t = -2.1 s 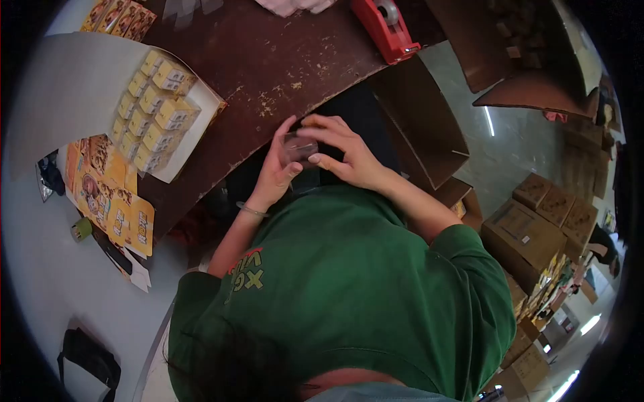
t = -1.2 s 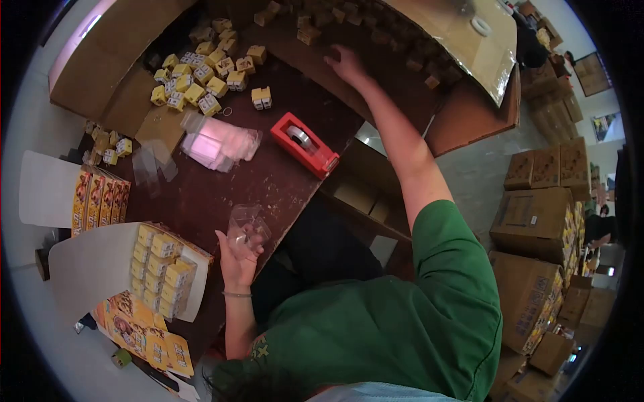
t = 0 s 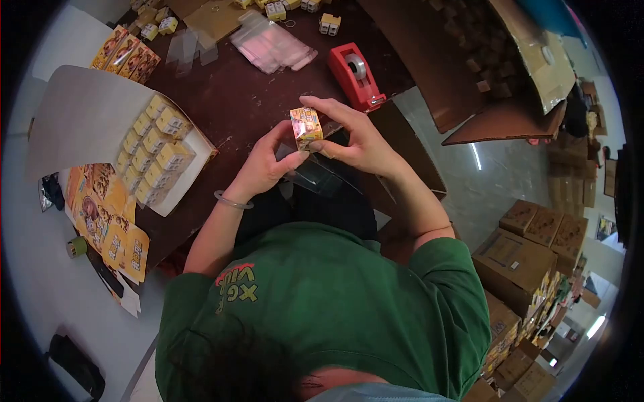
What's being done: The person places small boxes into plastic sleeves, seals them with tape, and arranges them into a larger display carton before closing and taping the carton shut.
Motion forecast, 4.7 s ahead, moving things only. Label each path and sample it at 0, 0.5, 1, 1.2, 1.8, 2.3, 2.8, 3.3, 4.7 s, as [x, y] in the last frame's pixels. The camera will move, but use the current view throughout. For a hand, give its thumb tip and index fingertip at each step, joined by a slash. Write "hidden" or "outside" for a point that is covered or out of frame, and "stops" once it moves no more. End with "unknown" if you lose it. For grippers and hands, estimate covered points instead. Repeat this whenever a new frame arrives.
clear plastic sleeve box: [310, 173] [279, 138] [261, 139] [265, 147] [262, 159] [250, 111] [246, 127] [251, 145] [266, 136]
small yellow printed box: [306, 128] [310, 125] [282, 133] [283, 142] [251, 159] [254, 114] [248, 130] [252, 147] hidden
yellow keychain toy: [329, 24] [329, 24] [329, 24] [329, 24] [329, 24] [329, 23] [208, 102] [209, 95] [259, 130]
left hand: [306, 154]/[304, 122] [241, 127]/[266, 120] [235, 139]/[242, 122] [233, 148]/[240, 129] [241, 148]/[255, 125] [265, 127]/[251, 103] [260, 144]/[243, 120] [262, 160]/[242, 135] [276, 146]/[265, 116]
right hand: [317, 151]/[305, 97] [312, 139]/[318, 101] [287, 155]/[290, 112] [288, 165]/[290, 124] [276, 179]/[262, 154] [331, 26]/[325, 12] [262, 93]/[258, 83] [215, 110]/[211, 86] [260, 143]/[253, 113]

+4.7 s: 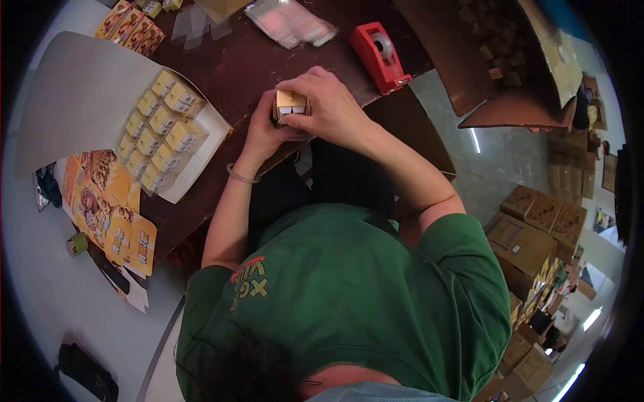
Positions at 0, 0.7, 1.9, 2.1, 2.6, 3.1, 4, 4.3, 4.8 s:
clear plastic sleeve box: [290, 113] [291, 113] [290, 121] [304, 107] [358, 81] [372, 80] [345, 93] [355, 98] [367, 84]
small yellow printed box: hidden hidden hidden hidden hidden hidden [342, 85] [361, 97] [371, 84]
yellow keychain toy: [291, 104] [291, 112] [290, 121] [304, 105] [364, 80] [379, 78] [359, 99] hidden hidden
left hand: [301, 122]/[288, 91] [287, 98]/[293, 84] [303, 135]/[292, 98] [304, 125]/[292, 94] [371, 87]/[371, 68] [384, 86]/[386, 68] [344, 77]/[348, 62] [303, 74]/[315, 59] [379, 91]/[384, 70]
right hand: [289, 118]/[282, 86] [316, 103]/[311, 84] [286, 111]/[298, 96] [299, 123]/[302, 85] [403, 79]/[402, 77] [400, 91]/[396, 91] [354, 104]/[367, 98] [359, 115]/[376, 76] [399, 75]/[396, 76]

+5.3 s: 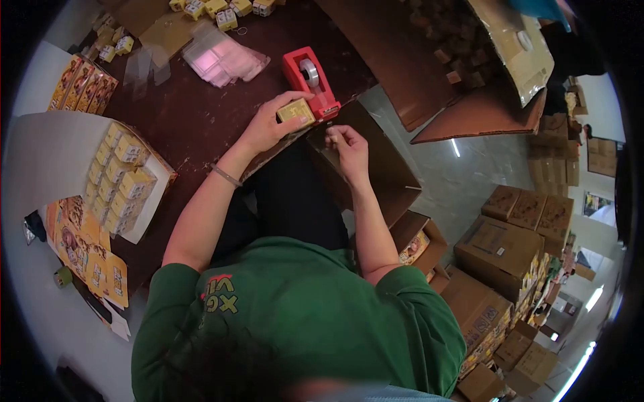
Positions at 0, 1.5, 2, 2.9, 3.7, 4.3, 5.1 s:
clear plastic sleeve box: [296, 115] [141, 163] stops
clear plastic sleeve box: hidden hidden [246, 32] [234, 211] [231, 211] [233, 238] [227, 209]
left hand: [302, 120]/[308, 99] [156, 214]/[139, 201] [204, 187]/[200, 171] [238, 221]/[253, 188] [230, 223]/[243, 191] [228, 223]/[241, 213] [234, 220]/[229, 180]
right hand: [330, 130]/[325, 131] [150, 118]/[155, 81] [249, 35]/[254, 30] [242, 193]/[241, 190] [243, 220]/[239, 214] [232, 238]/[222, 223] [242, 212]/[231, 204]

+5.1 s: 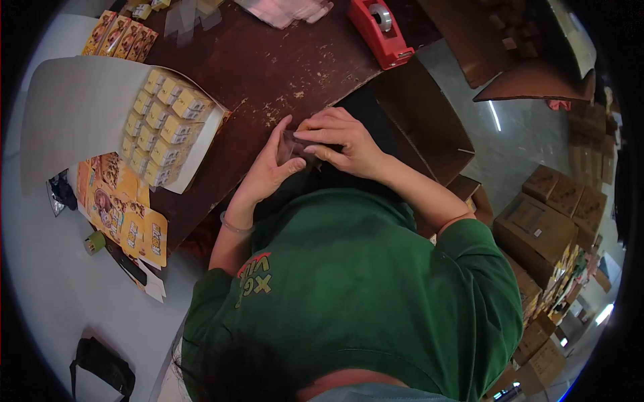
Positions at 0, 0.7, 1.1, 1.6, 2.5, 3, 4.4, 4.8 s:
clear plastic sleeve box: [295, 149] [280, 121] [280, 82] [273, 101] [292, 92] [352, 118] [266, 115] [271, 119]
small yellow printed box: hidden hidden hidden hidden hidden [353, 29] [283, 113] [266, 120]
left hand: [304, 160]/[294, 120] [284, 132]/[273, 93] [269, 109]/[244, 78] [231, 98]/[254, 95] [267, 73]/[286, 72] [309, 56]/[338, 67] [224, 115]/[236, 96] [228, 113]/[242, 98]
right hand: [312, 152]/[302, 141] [291, 120]/[287, 103] [282, 99]/[288, 39] outside outside [364, 35]/[346, 21] [294, 137]/[294, 88] [305, 124]/[295, 109]

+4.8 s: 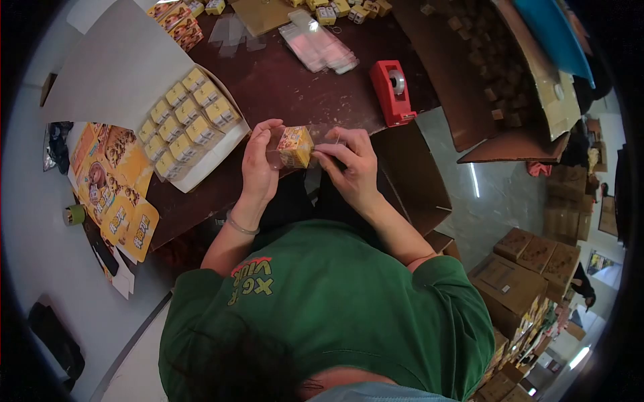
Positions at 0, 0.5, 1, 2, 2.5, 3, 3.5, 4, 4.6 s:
clear plastic sleeve box: [299, 146] [314, 166] [303, 114] [295, 137] [298, 134] [300, 137] [300, 136] [299, 129] [303, 141]
small yellow printed box: [295, 146] [305, 179] [302, 115] [294, 137] [297, 135] hidden hidden hidden hidden
yellow keychain toy: hidden [357, 9] [354, 12] [326, 123] [324, 95] [298, 134] [299, 130] [298, 124] [302, 139]
left hand: [263, 130]/[278, 121] [304, 169]/[323, 146] [307, 127]/[292, 105] [301, 151]/[287, 128] [302, 149]/[290, 123] [303, 150]/[292, 122] [300, 146]/[294, 121] [300, 129]/[305, 115] [306, 156]/[301, 123]
right hand: [326, 156]/[322, 142] [332, 184]/[321, 181] [351, 18]/[355, 7] [326, 127]/[331, 98] [320, 108]/[322, 84] [309, 122]/[304, 114] [306, 129]/[301, 119] [306, 131]/[299, 114] [295, 133]/[301, 124]

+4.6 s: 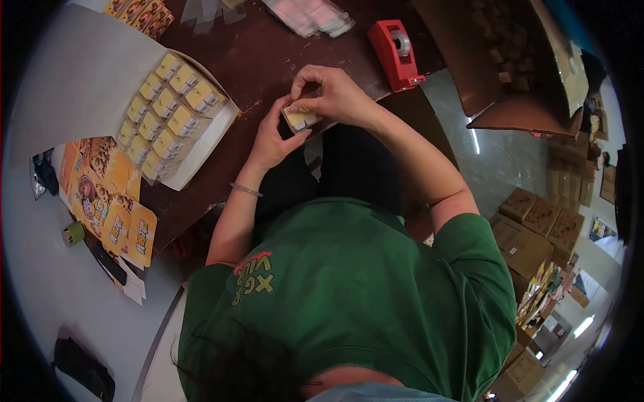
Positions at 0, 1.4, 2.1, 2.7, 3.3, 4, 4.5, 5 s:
clear plastic sleeve box: [301, 117] [391, 77] [378, 79] [379, 76] [395, 82] [372, 82] [332, 92] [185, 163]
small yellow printed box: hidden hidden hidden [379, 76] [395, 82] [372, 82] [322, 86] hidden
yellow keychain toy: [301, 117] [391, 77] [378, 79] hidden hidden hidden [342, 99] [183, 163]
red tape dispenser: [395, 54] [395, 54] [395, 54] [395, 54] [418, 60] [407, 61] stops
left hand: [306, 133]/[296, 96] [392, 84]/[398, 65] [380, 78]/[382, 66] [376, 78]/[379, 52] [402, 85]/[405, 73] [374, 81]/[379, 67] [307, 74]/[323, 72] [136, 195]/[131, 182]
right hand: [292, 110]/[297, 99] [424, 84]/[422, 83] [385, 94]/[395, 80] [394, 87]/[414, 59] [435, 86]/[435, 82] [384, 100]/[381, 93] [349, 122]/[354, 94] [201, 169]/[172, 155]

